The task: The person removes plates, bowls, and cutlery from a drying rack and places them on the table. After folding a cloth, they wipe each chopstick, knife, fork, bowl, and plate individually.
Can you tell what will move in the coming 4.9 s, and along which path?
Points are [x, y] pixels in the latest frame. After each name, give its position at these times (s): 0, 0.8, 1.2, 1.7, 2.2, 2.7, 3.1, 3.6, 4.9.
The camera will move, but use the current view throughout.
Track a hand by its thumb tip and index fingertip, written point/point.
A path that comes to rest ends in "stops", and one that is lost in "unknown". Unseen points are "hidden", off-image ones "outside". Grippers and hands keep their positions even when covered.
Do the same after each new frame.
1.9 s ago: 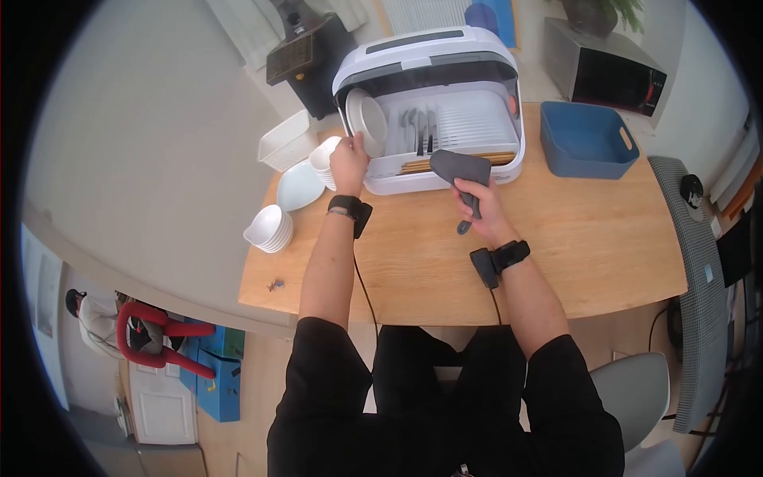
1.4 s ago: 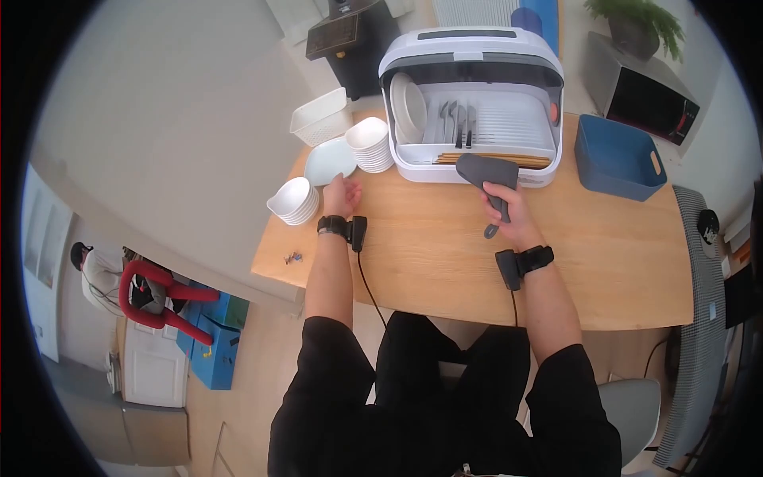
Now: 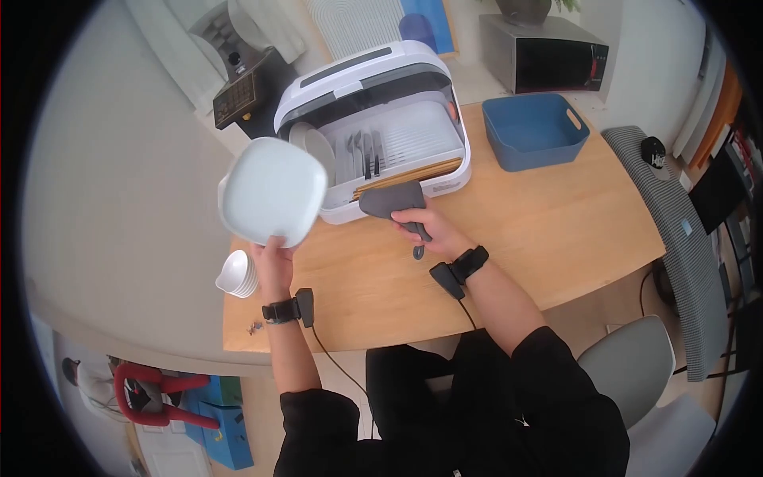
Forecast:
pale blue square plate: [273, 192] [356, 191] [347, 195] [367, 194] [367, 198] [369, 198] [366, 198] [375, 206] [370, 203]
folded gray cloth: [396, 200] [389, 207] [397, 198] [348, 234] [363, 170] [385, 232] [385, 171] [351, 191] [397, 218]
left hand: [280, 234]/[269, 212] [327, 214]/[340, 190] [311, 207]/[332, 188] [318, 210]/[360, 197] [321, 206]/[355, 188] [320, 207]/[355, 189] [315, 207]/[349, 187] [325, 205]/[361, 189] [322, 207]/[354, 190]
right hand: [395, 215]/[395, 207] [384, 225]/[388, 201] [414, 208]/[396, 187] [370, 247]/[350, 231] [378, 176]/[363, 166] [405, 238]/[384, 228] [411, 177]/[387, 166] [373, 198]/[353, 187] [417, 229]/[400, 212]

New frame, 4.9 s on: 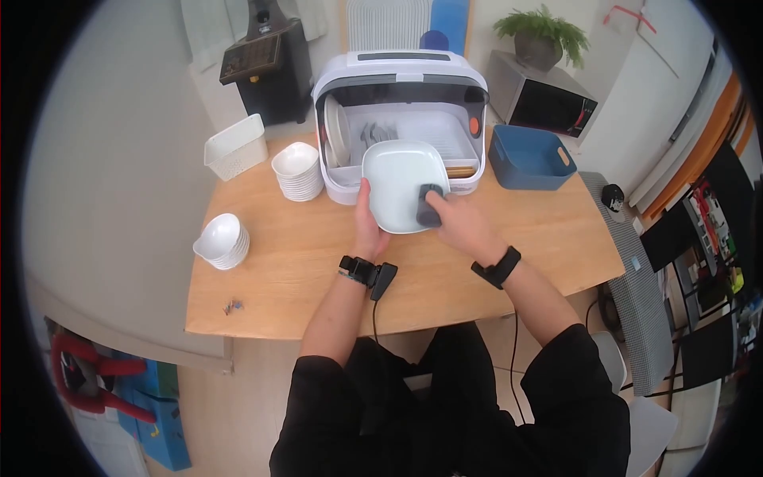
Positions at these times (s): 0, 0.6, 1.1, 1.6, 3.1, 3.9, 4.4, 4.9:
pale blue square plate: [405, 186] [401, 177] [398, 190] [361, 189] [369, 196] [366, 195] [356, 190] [361, 190]
folded gray cloth: [428, 205] [473, 171] [437, 182] [419, 162] [371, 145] [372, 172] [375, 223] [382, 205]
left hand: [360, 179]/[389, 171] [357, 177]/[379, 168] [390, 187]/[393, 184] [365, 187]/[408, 186] [399, 205]/[402, 218] [405, 208]/[406, 223] [385, 195]/[403, 191] [388, 210]/[395, 196]
right hand: [445, 218]/[434, 200] [463, 186]/[470, 163] [447, 200]/[440, 168] [422, 176]/[418, 150] [388, 161]/[373, 133] [388, 191]/[366, 163] [389, 246]/[375, 212] [395, 228]/[382, 196]

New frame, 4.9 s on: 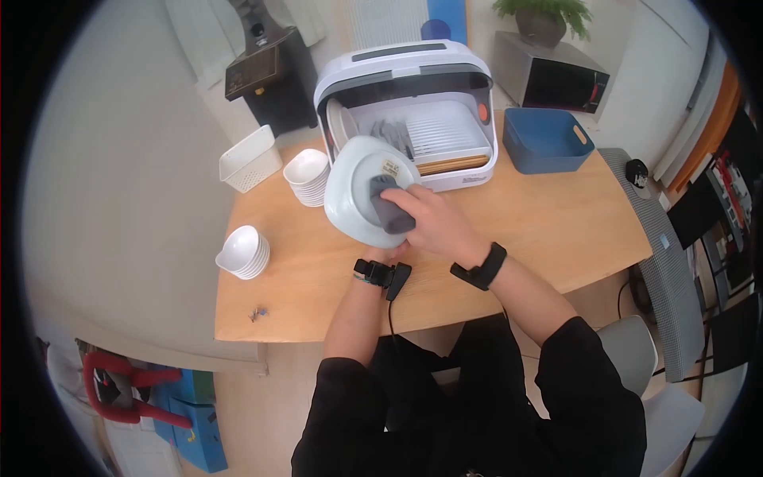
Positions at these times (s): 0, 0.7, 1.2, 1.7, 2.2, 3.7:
pale blue square plate: [372, 191] [364, 192] [344, 200] [377, 181] [426, 189] [361, 118]
folded gray cloth: [390, 205] [363, 234] [403, 239] [455, 168] [483, 157] [462, 168]
left hand: [400, 208]/[407, 193] [360, 183]/[402, 162] [371, 186]/[406, 172] [383, 193]/[413, 195] [393, 196]/[431, 192] [363, 135]/[357, 152]
right hand: [405, 227]/[388, 196] [381, 250]/[362, 226] [418, 255]/[398, 236] [447, 181]/[454, 161] [478, 166]/[473, 171] [462, 173]/[453, 176]

